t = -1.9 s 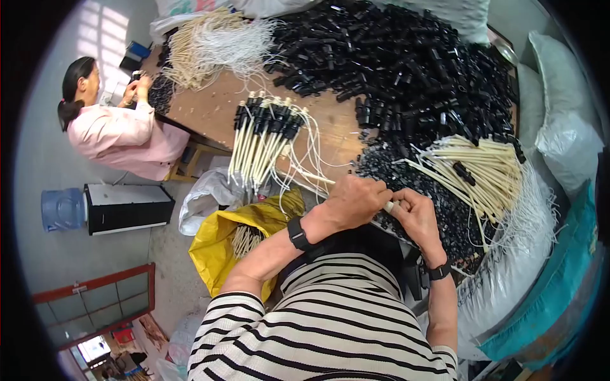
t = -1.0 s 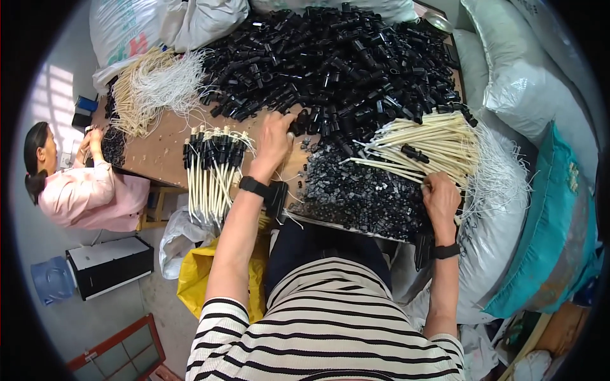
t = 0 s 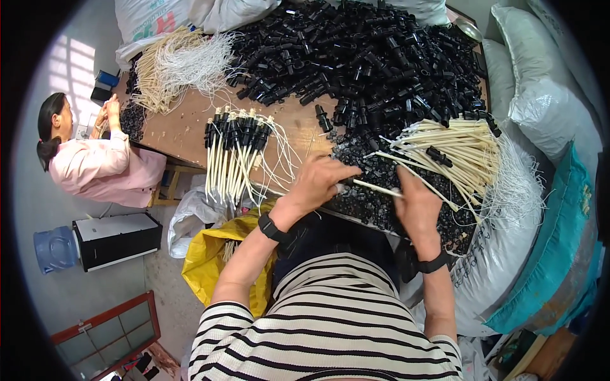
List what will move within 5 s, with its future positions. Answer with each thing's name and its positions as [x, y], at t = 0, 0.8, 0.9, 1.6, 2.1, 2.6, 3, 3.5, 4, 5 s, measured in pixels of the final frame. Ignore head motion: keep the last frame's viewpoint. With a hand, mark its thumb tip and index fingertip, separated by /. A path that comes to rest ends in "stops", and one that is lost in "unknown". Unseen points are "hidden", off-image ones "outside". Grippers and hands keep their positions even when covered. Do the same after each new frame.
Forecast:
cream plastic stick with white string: [376, 189] [356, 167] [356, 172] [341, 196] [344, 205] [342, 209] [310, 206] [312, 208] [355, 193] [302, 195]
black plastic sleeve: [346, 180] [342, 179] [343, 178] [349, 193] [365, 204] [366, 206] [363, 195] stops
left hand: [341, 185]/[360, 173] [342, 187]/[350, 170] [337, 188]/[348, 169] [347, 198]/[357, 185] [281, 171]/[285, 162] [320, 173]/[327, 164] [360, 195]/[369, 186] [361, 198]/[376, 195] [354, 192]/[360, 182] [353, 198]/[360, 186]
right hand: [396, 188]/[397, 171] [365, 196]/[364, 186] [368, 191]/[367, 184] [365, 202]/[363, 193] [374, 196]/[371, 194] [375, 196]/[372, 196] [365, 188]/[366, 188] [367, 192]/[365, 190] [365, 192]/[365, 185] [369, 196]/[372, 191]

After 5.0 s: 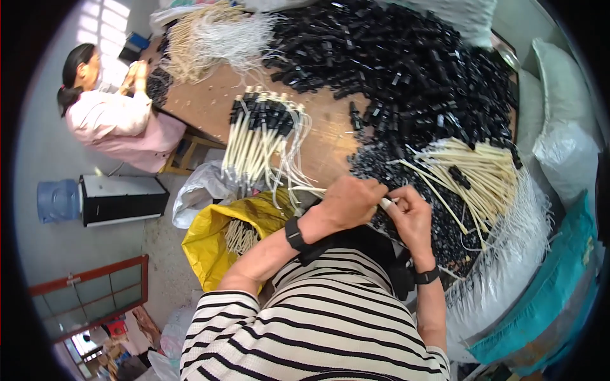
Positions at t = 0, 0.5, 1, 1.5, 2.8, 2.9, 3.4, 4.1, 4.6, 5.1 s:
cream plastic stick with white string: [318, 190] [260, 160] hidden hidden hidden hidden hidden hidden hidden hidden
black plastic sleeve: [380, 198] [268, 122] hidden hidden hidden hidden hidden hidden hidden hidden
black plastic sleeve: [356, 116] [356, 116] [356, 116] [356, 116] [352, 168] [360, 175] [362, 183] [357, 175] [365, 188] [365, 188]
cream plastic stick with white string: hidden hidden hidden hidden [384, 192] [391, 192] [393, 192] [369, 166] [310, 186] [312, 180]
left hand: [369, 201]/[378, 192] [265, 123]/[263, 113] [263, 131]/[252, 105] [291, 136]/[293, 124] [348, 168]/[360, 159] [354, 179]/[371, 162] [363, 188]/[376, 181] [361, 184]/[369, 169] [352, 190]/[369, 177] [364, 194]/[375, 179]
right hand: [385, 203]/[389, 198] [387, 192]/[390, 184] [377, 208]/[377, 200] [422, 205]/[424, 198] [406, 209]/[405, 184] [418, 200]/[418, 176] [417, 192]/[422, 167] [374, 202]/[376, 193] [382, 196]/[380, 189] [380, 200]/[378, 189]

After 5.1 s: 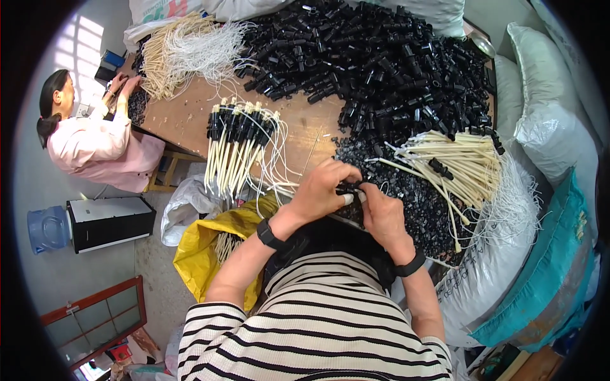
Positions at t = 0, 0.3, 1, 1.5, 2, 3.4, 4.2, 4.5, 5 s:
black plastic sleeve: [347, 189] [346, 186] [355, 195] [369, 194] [362, 188] [357, 188] [364, 189] [362, 191] [348, 190]
cream plastic stick with white string: [294, 186] [331, 185] [337, 195] [345, 190] [307, 180] [310, 175] [300, 198] [298, 195] [292, 188]
left hand: [347, 194]/[356, 179] [345, 188]/[348, 179] [338, 169]/[346, 162] [341, 163]/[344, 158] [357, 187]/[363, 171] [350, 183]/[358, 179] [356, 192]/[368, 179] [353, 198]/[366, 185] [341, 196]/[348, 185]
right hand: [364, 199]/[360, 188] [365, 195]/[363, 185] [366, 196]/[363, 189] [377, 188]/[376, 189] [369, 191]/[365, 188] [368, 197]/[366, 189] [380, 194]/[375, 184] [382, 200]/[374, 188] [366, 206]/[357, 191]

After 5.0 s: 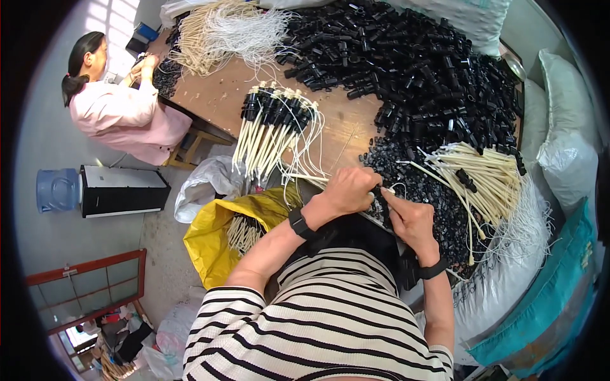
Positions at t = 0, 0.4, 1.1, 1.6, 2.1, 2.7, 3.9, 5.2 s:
black plastic sleeve: [376, 189] [367, 173] hidden hidden hidden hidden hidden hidden
cream plastic stick with white string: [320, 179] [303, 173] hidden hidden hidden hidden hidden hidden
black plastic sleeve: hidden hidden hidden [365, 136] [370, 165] [356, 158] [376, 181] hidden
cream plastic stick with white string: hidden hidden [448, 184] [414, 169] [394, 182] [369, 153] [392, 178] [328, 180]
left hand: [367, 194]/[375, 184] [353, 173]/[359, 164] [365, 115]/[387, 105] [357, 134]/[367, 123] [357, 167]/[376, 161] [355, 171]/[363, 159] [366, 187]/[382, 174] [377, 194]/[381, 192]
right hand: [391, 206]/[384, 190] [388, 184]/[394, 180] [459, 202]/[464, 198] [437, 190]/[436, 180] [407, 198]/[406, 186] [466, 211]/[458, 212] [399, 202]/[399, 195] [386, 201]/[386, 190]

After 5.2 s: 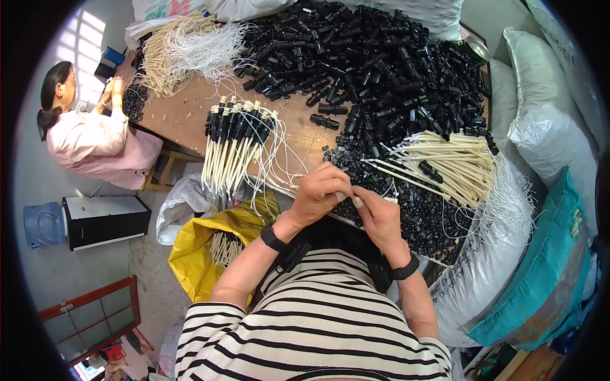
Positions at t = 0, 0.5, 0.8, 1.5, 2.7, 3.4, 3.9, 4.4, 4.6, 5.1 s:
black plastic sleeve: hidden [358, 198] [366, 196] [359, 187] [354, 195] [342, 192] [340, 199] [328, 181] [298, 163] [271, 145]
cream plastic stick with white string: [295, 187] [336, 198] [343, 193] [348, 190] [298, 201] [280, 206] [282, 207] [273, 194] [250, 193] [258, 174]
left hand: [345, 195]/[349, 192] [325, 153]/[334, 144] [318, 151]/[323, 148] [357, 186]/[359, 178] [348, 200]/[355, 188] [335, 200]/[342, 189] [337, 203]/[342, 196] [321, 185]/[329, 172] [297, 169]/[299, 158] [316, 137]/[327, 123]
right hand: [356, 200]/[354, 190] [370, 196]/[368, 190] [375, 192]/[373, 191] [366, 189]/[366, 186] [368, 207]/[363, 194] [355, 198]/[353, 187] [348, 199]/[353, 195] [356, 196]/[358, 177] [411, 182]/[411, 177] [397, 203]/[398, 193]

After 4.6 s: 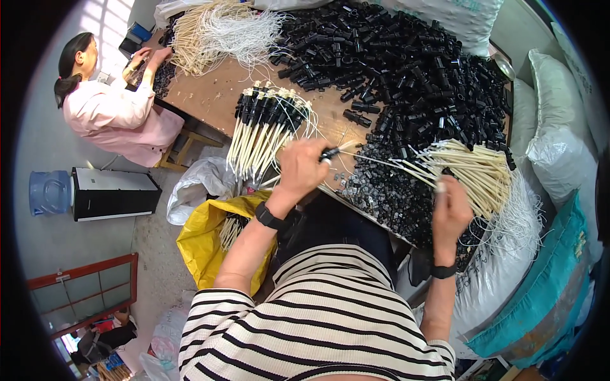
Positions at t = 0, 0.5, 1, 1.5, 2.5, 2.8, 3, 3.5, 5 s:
black plastic sleeve: [330, 153] [304, 133] stops
cream plastic stick with white string: [278, 177] [288, 159] stops
black plastic sleeve: [356, 118] [356, 118] [350, 142] [360, 167] [366, 175] [376, 187] [379, 193] hidden [384, 187]
cream plastic stick with white string: hidden hidden [420, 161] [393, 190] [381, 173] [388, 187] [378, 194] [373, 198] [416, 202]
left hand: [326, 160]/[329, 150] [348, 131]/[360, 118] [348, 149]/[353, 136] [356, 168]/[372, 160] [355, 181]/[370, 170] [361, 190]/[378, 180] [363, 197]/[383, 184] [371, 194]/[375, 195] [380, 185]/[384, 181]
right hand: [437, 186]/[437, 181] [418, 205]/[421, 196] [439, 193]/[441, 187] [414, 208]/[414, 200] [393, 193]/[392, 185] [389, 194]/[389, 187] [386, 199]/[385, 189] [381, 201]/[378, 189] [392, 193]/[395, 185]

